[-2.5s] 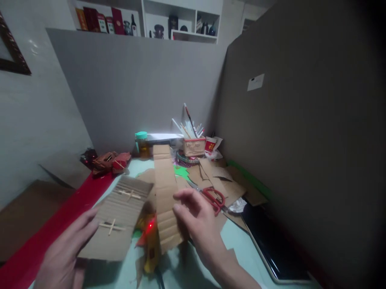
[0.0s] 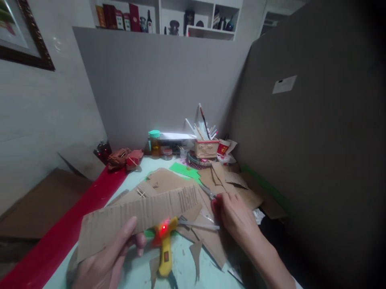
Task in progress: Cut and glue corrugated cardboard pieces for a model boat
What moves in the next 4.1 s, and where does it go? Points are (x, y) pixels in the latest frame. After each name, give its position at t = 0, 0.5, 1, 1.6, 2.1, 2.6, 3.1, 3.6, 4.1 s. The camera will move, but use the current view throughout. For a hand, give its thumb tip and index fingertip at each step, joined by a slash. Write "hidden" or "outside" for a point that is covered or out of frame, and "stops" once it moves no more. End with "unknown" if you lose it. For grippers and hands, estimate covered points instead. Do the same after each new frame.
red-handled scissors: (213, 201) (202, 217) (185, 250) (184, 245) (185, 244) (189, 243) (227, 212) (229, 209) (229, 209)
corrugated cardboard strip: (133, 219) (128, 208) (151, 218) (153, 220) (149, 225) (156, 228) (135, 229) (153, 228) (165, 236)
short corrugated cardboard piece: hidden hidden hidden hidden hidden hidden (207, 247) (201, 253) (212, 262)
left hand: (136, 230)/(128, 229) (129, 212)/(123, 210) (155, 221)/(153, 227) (160, 221)/(162, 231) (165, 222)/(166, 229) (170, 236)/(163, 222) (159, 218)/(160, 212) (164, 235)/(148, 240) (163, 228)/(160, 218)
right hand: (219, 204)/(221, 204) (201, 226)/(199, 210) (170, 261)/(174, 249) (168, 260)/(177, 247) (172, 255)/(178, 249) (175, 247)/(175, 251) (215, 207)/(216, 208) (215, 238)/(212, 230) (224, 247)/(210, 233)

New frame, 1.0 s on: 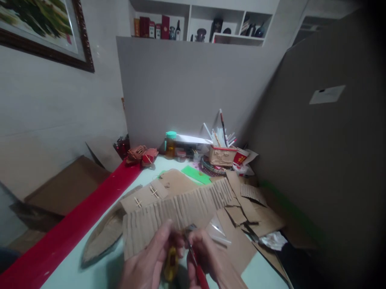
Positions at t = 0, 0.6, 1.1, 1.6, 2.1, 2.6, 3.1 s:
red-handled scissors: (193, 258) (195, 253) (195, 252) (199, 252) (243, 228) (245, 225) (245, 225)
corrugated cardboard strip: (163, 217) (165, 220) (161, 224) (166, 229) (147, 225) (164, 227) (175, 239)
short corrugated cardboard piece: hidden hidden hidden hidden (217, 261) (210, 266) (228, 280)
left hand: (167, 221)/(164, 226) (172, 222)/(173, 232) (177, 224)/(176, 231) (180, 240)/(173, 224) (171, 219)/(171, 213) (175, 237)/(158, 238) (175, 229)/(171, 219)
right hand: (177, 267)/(181, 254) (177, 265)/(186, 253) (182, 260)/(186, 256) (185, 253)/(183, 257) (229, 219)/(229, 220) (225, 253)/(223, 244) (239, 267)/(223, 247)

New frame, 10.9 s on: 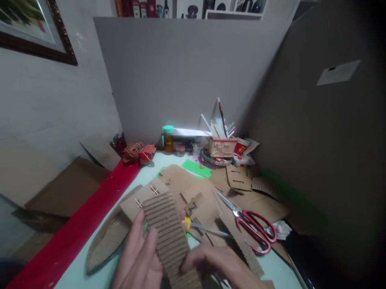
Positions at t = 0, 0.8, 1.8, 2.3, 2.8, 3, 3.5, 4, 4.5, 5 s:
red-handled scissors: (246, 223) (246, 223) (246, 223) (246, 223) (246, 223) (241, 215) (242, 217) (244, 215) (262, 218) (233, 260)
corrugated cardboard strip: (168, 237) (183, 252) (199, 287) outside (192, 251) (177, 253) (163, 243) (157, 235) (163, 235) (164, 245)
left hand: (149, 222)/(144, 207) (160, 219)/(156, 203) (175, 235)/(175, 234) unknown
right hand: outside/(184, 281) outside/(188, 260) (197, 278)/outside outside (251, 206)/(245, 205) (253, 218)/(253, 216) (252, 221)/(254, 222) (247, 220)/(249, 220) (252, 223)/(246, 202) outside/(214, 252)

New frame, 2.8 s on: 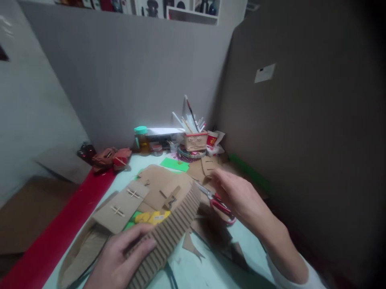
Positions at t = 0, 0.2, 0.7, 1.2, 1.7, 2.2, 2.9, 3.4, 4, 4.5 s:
red-handled scissors: (217, 203) (212, 197) (214, 198) (214, 196) (221, 194) (199, 233) (193, 249) (195, 248) (202, 259) (210, 274)
corrugated cardboard strip: (166, 237) (150, 243) (137, 239) (131, 234) (137, 232) (138, 240) (152, 245) (155, 246) (164, 259) (177, 269)
left hand: (160, 236)/(158, 240) (153, 228)/(153, 230) (138, 222)/(137, 212) (133, 218)/(130, 218) (140, 218)/(135, 212) (137, 218)/(130, 213) (150, 223)/(143, 219) (153, 225)/(144, 219) (165, 231)/(156, 230) (182, 241)/(171, 238)
right hand: (216, 187)/(212, 187) (222, 197)/(222, 195) (221, 200)/(223, 200) (217, 200)/(219, 199) (214, 200)/(211, 184) (190, 260)/(187, 232) (178, 282)/(183, 249) (182, 278)/(189, 256) outside/(195, 267) (195, 283)/outside

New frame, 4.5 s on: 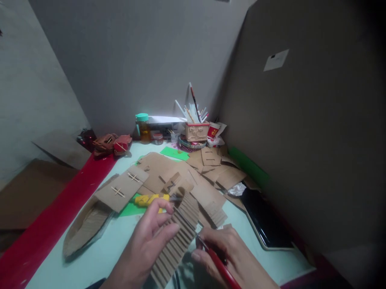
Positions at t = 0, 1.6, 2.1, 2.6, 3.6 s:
red-handled scissors: (205, 247) (212, 188) stops
corrugated cardboard strip: (175, 241) (100, 237) (110, 266) (124, 239) (121, 232)
left hand: (181, 218)/(170, 216) (106, 210)/(108, 207) (119, 238)/(134, 235) unknown
right hand: (190, 254)/(209, 264) (182, 199)/(174, 190) (108, 256)/(115, 251) (138, 216)/(138, 216) (160, 206)/(160, 220)

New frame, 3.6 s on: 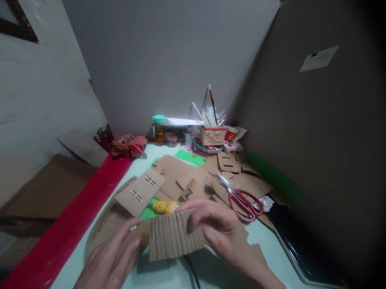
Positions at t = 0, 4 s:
cardboard panel with two cross windows: (141, 191) (160, 228)
left hand: (132, 242)/(136, 219) (146, 219)/(160, 207)

